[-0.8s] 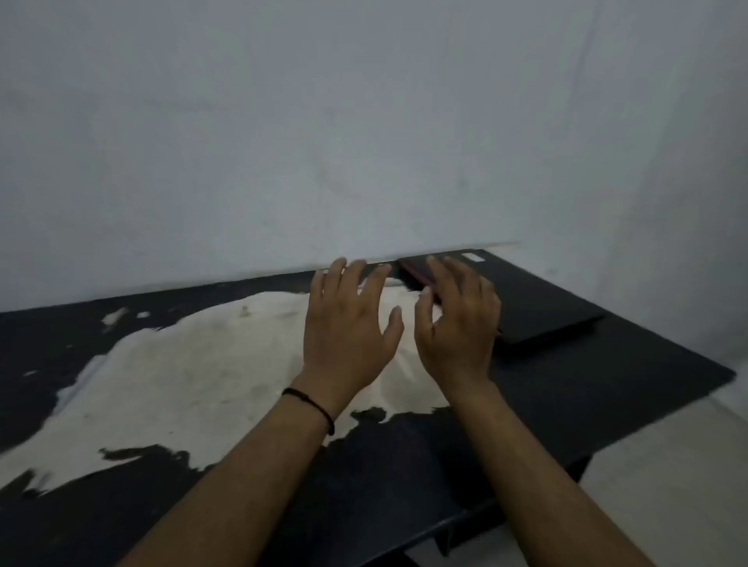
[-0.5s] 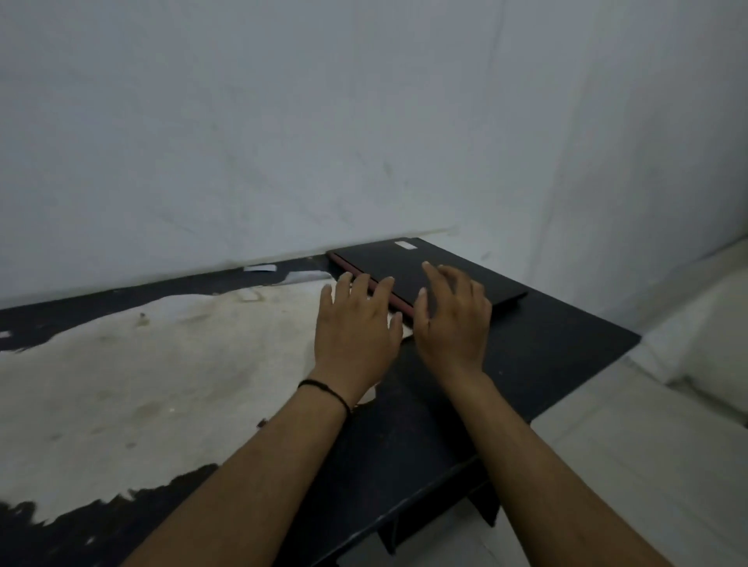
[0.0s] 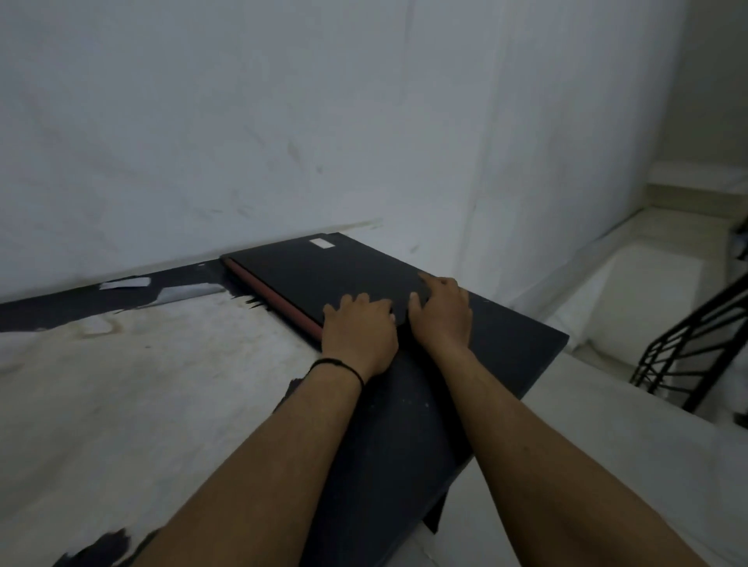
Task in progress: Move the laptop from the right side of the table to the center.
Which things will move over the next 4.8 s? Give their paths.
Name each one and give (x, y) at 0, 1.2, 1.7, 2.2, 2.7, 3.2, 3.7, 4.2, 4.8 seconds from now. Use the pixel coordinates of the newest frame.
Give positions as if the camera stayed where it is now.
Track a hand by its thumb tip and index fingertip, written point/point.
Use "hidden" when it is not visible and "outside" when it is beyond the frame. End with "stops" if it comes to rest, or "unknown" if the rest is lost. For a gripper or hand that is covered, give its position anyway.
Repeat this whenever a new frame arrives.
black laptop with red hinge: (333, 281) (314, 316) (278, 331) (252, 349) (216, 356) (219, 340) (224, 333) (208, 344) (205, 392)
left hand: (392, 316)/(384, 308) (353, 375)/(326, 348) (309, 397)/(295, 353) (380, 424)/(312, 349) (313, 435)/(276, 358) (339, 372)/(305, 345) (354, 327)/(332, 300) (347, 353)/(331, 317) (308, 414)/(303, 353)
right hand: (415, 294)/(423, 276) (390, 332)/(426, 333) (356, 358)/(395, 369) (344, 350)/(366, 367) (332, 357)/(341, 362) (349, 317)/(365, 323) (347, 275)/(368, 271) (354, 288)/(378, 284) (403, 343)/(413, 328)

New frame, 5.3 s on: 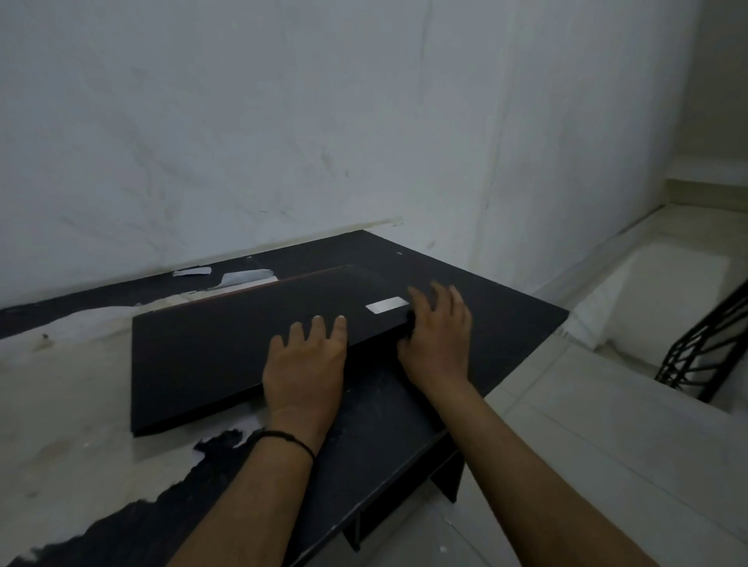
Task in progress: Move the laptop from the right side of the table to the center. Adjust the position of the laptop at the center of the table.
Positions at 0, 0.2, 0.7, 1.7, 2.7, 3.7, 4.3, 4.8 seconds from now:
black laptop with red hinge: (271, 327) (268, 328) (261, 328) outside outside outside outside outside
left hand: (328, 367)/(333, 327) (331, 348)/(335, 310) (210, 385)/(222, 326) outside outside outside outside outside
right hand: (405, 338)/(404, 295) (385, 341)/(369, 303) (369, 359)/(343, 321) (148, 436)/(106, 395) (95, 435)/(143, 391) (178, 489)/(220, 443) (202, 468)/(225, 450) (211, 450)/(229, 429)

